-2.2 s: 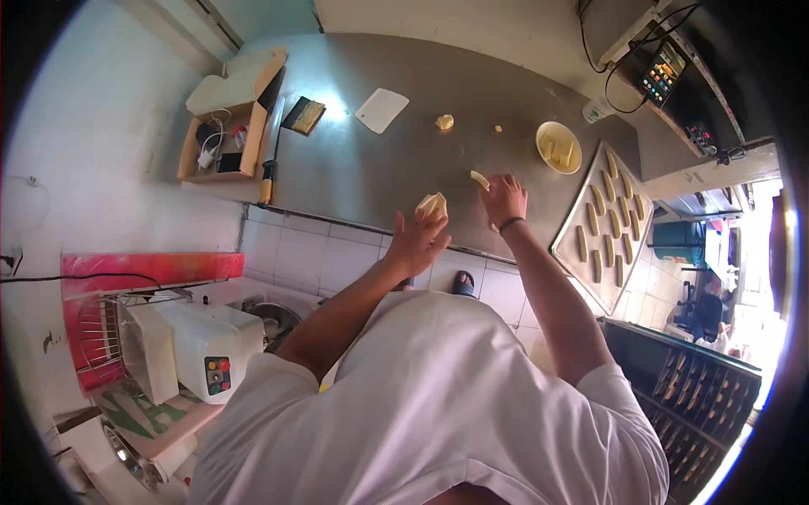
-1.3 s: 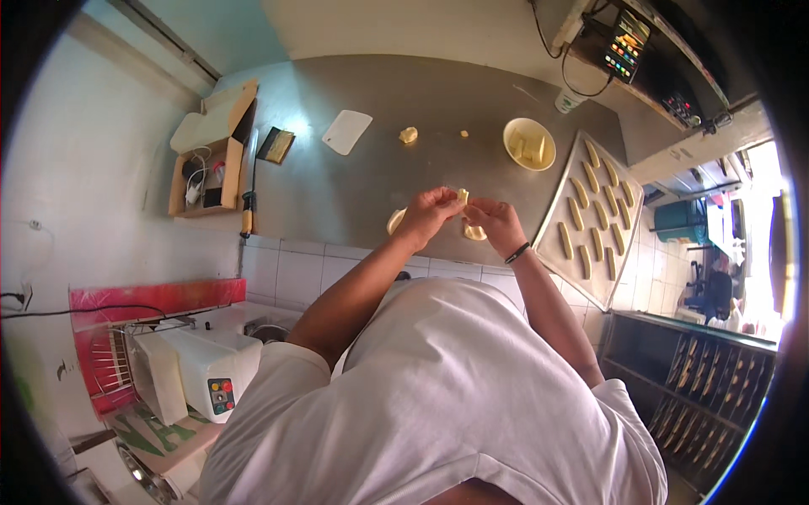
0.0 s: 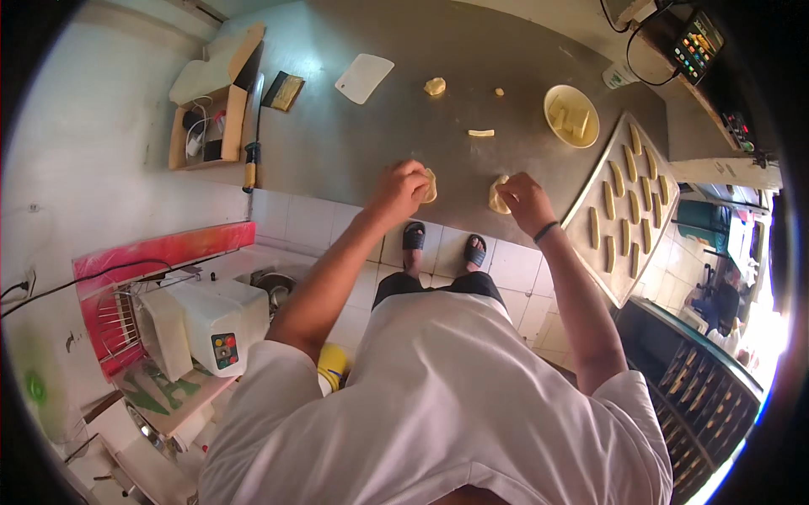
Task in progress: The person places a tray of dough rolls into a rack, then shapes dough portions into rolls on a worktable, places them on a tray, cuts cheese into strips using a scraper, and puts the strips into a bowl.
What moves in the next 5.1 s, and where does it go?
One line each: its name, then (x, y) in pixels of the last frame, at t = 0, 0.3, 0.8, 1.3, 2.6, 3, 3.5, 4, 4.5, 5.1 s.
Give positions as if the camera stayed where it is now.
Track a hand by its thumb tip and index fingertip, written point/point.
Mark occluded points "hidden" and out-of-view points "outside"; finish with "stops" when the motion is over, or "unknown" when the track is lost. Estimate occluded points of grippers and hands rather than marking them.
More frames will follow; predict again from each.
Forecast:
dough portion shaped into a roll: (427, 187) (424, 189) hidden hidden (491, 186) (522, 186) (522, 186) (522, 186) (522, 186) (559, 213)
dough portion shaped into a roll: (499, 196) (504, 198) (495, 205) hidden (619, 288) (633, 278) (638, 280) (640, 272) stops
left hand: (423, 184)/(426, 180) (429, 174)/(435, 167) (445, 165)/(450, 151) (461, 179)/(459, 165) (466, 179)/(472, 174) (554, 214)/(571, 199) (590, 261)/(608, 242) (568, 202)/(574, 188) (484, 172)/(492, 151) (548, 213)/(549, 201)
right hand: (503, 194)/(501, 188) (503, 186)/(498, 179) (491, 166)/(491, 157) (483, 171)/(491, 165) (599, 268)/(599, 259) (609, 280)/(618, 269) (604, 286)/(618, 276) (578, 271)/(574, 266) (587, 277)/(585, 274) (592, 234)/(600, 218)

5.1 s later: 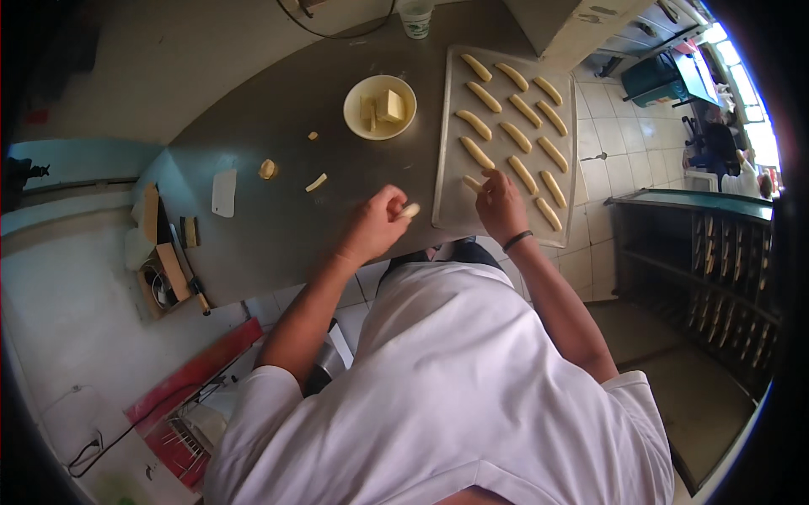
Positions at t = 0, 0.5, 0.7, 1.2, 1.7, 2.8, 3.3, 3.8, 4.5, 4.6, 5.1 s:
dough portion shaped into a roll: (406, 213) (464, 190) (458, 192) (463, 197) stops
dough portion shaped into a roll: (268, 169) (268, 169) (268, 169) (268, 169) (268, 169) (270, 172) (325, 219) (329, 224) stops
pale cheese strip: (316, 182) (316, 182) (316, 182) (316, 182) (316, 182) (316, 182) (316, 182) (323, 181) (311, 215) (317, 216) (317, 201)
left hand: (406, 215)/(401, 202) (461, 193)/(443, 182) (461, 186)/(443, 170) (472, 157)/(482, 150) (469, 158)/(475, 154) (271, 172)/(268, 164) (334, 221)/(329, 217) (369, 247)/(348, 221) (318, 219)/(315, 202) (320, 218)/(318, 202) (319, 195)/(319, 185)
right hand: (485, 195)/(485, 174) (514, 208)/(517, 192) (515, 208)/(517, 193) (523, 173)/(524, 155) (548, 185)/(552, 168) (564, 157)/(569, 139) (406, 179)/(398, 172) (333, 170)/(328, 166) (327, 213)/(329, 210) (331, 215)/(333, 213) (358, 200)/(357, 202)

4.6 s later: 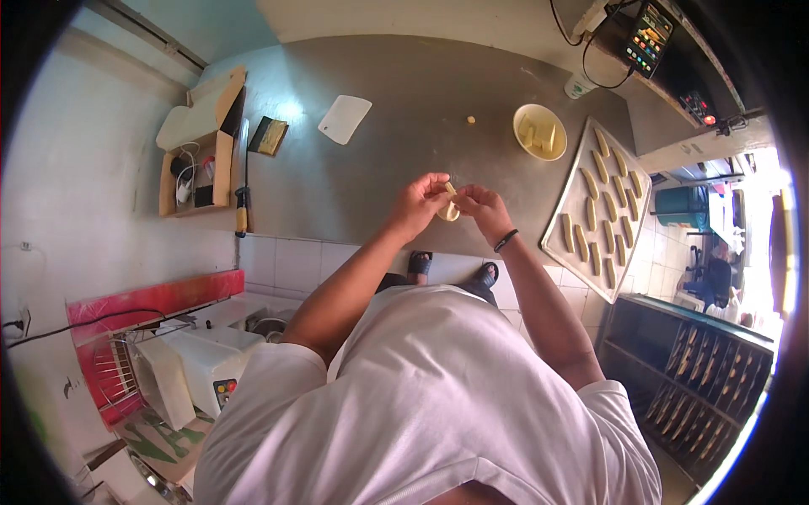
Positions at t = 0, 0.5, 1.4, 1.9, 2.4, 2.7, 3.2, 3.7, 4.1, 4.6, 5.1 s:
dough portion shaped into a roll: (447, 211) (447, 211) (446, 209) (446, 207) (447, 212) (448, 209) (446, 209) (441, 217) (478, 212) (479, 184) (484, 229)
pale cheese strip: (450, 189) (447, 177) (443, 162) stops
left hand: (447, 193)/(447, 178) (446, 173)/(446, 164) (433, 208)/(440, 199) (438, 198)/(435, 181) (439, 215)/(436, 200) (440, 214)/(430, 199) (440, 218)/(428, 205) (430, 231)/(430, 206) (362, 248)/(355, 228) (395, 232)/(396, 218) (417, 237)/(421, 229)
right hand: (456, 196)/(453, 195) (485, 195)/(479, 196) (454, 210)/(451, 203) (456, 205)/(461, 178) (455, 218)/(459, 201) (458, 216)/(463, 199) (454, 220)/(459, 202) (448, 223)/(449, 197) (487, 229)/(474, 210) (477, 156)/(493, 137) (486, 237)/(486, 216)

